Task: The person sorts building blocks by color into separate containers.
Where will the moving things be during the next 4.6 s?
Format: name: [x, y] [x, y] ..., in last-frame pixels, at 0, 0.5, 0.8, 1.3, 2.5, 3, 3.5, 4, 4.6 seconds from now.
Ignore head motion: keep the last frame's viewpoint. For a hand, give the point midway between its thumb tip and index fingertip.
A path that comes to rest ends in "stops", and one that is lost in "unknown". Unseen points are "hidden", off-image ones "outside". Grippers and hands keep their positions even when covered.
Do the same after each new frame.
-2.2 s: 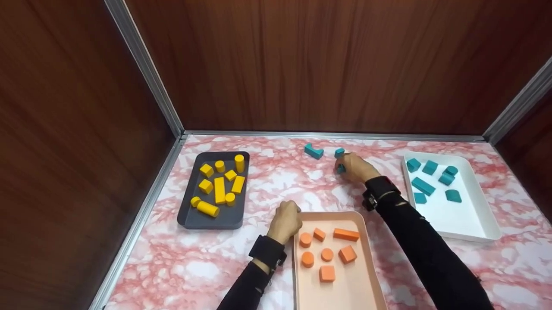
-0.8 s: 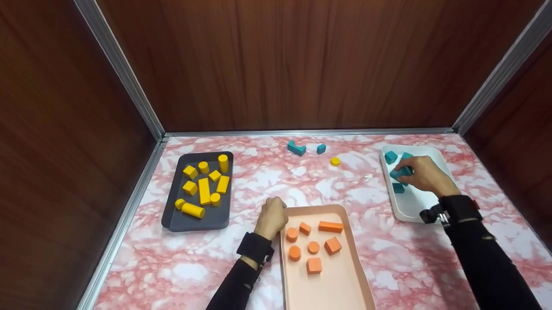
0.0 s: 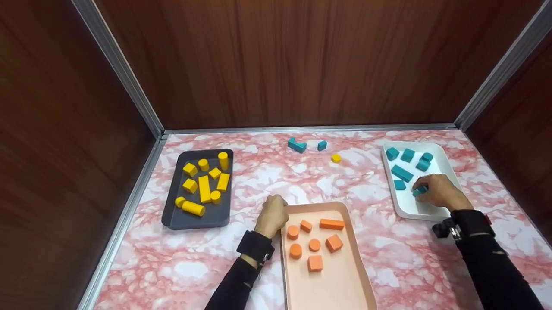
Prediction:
short yellow cylinder block: [336, 158] [336, 158] [336, 158] [336, 158] [336, 159] [339, 153] [327, 169] [316, 187] [277, 183]
left hand: [289, 206] [289, 206] [289, 206] [289, 207] [290, 207] [288, 210] [296, 189] [322, 182] [284, 180]
right hand: [420, 192] [417, 186] [401, 169] [355, 152] [338, 159] [339, 153] [330, 167] [323, 189] [337, 190]

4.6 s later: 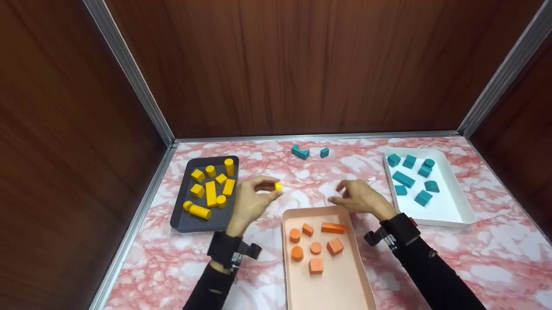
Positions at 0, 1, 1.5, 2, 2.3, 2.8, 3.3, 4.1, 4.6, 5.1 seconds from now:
short yellow cylinder block: [278, 186] hidden hidden hidden hidden [221, 215] stops
teal arch block: [300, 152] [300, 152] [300, 152] [300, 152] [300, 152] [300, 152] [305, 151] [306, 155] [298, 150] [286, 147]
left hand: [285, 183] [229, 209] [230, 209] [230, 208] [241, 186] [292, 153] [311, 147] [309, 153] [303, 150] [297, 151]
right hand: [338, 194] [344, 212] [344, 212] [344, 214] [344, 214] [345, 215] [345, 216] [344, 216] [345, 216] [341, 202]

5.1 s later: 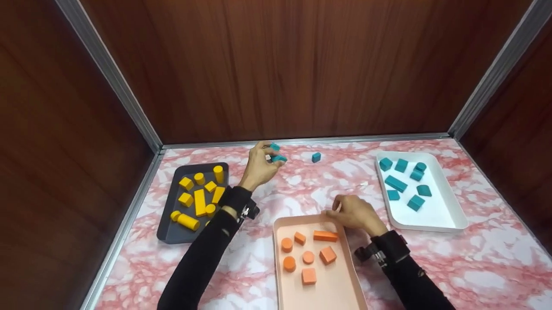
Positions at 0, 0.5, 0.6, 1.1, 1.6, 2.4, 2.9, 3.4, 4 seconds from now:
teal arch block: [276, 154] [290, 175] [295, 182] [299, 194] [342, 175] [398, 199] [398, 207] [400, 209] [402, 210]
left hand: [288, 157] [301, 184] [304, 190] [308, 204] [288, 212] [282, 222] stops
right hand: [334, 209] [320, 182] [317, 180] [310, 189] [347, 172] [403, 202] [399, 202] [350, 160] [316, 154]

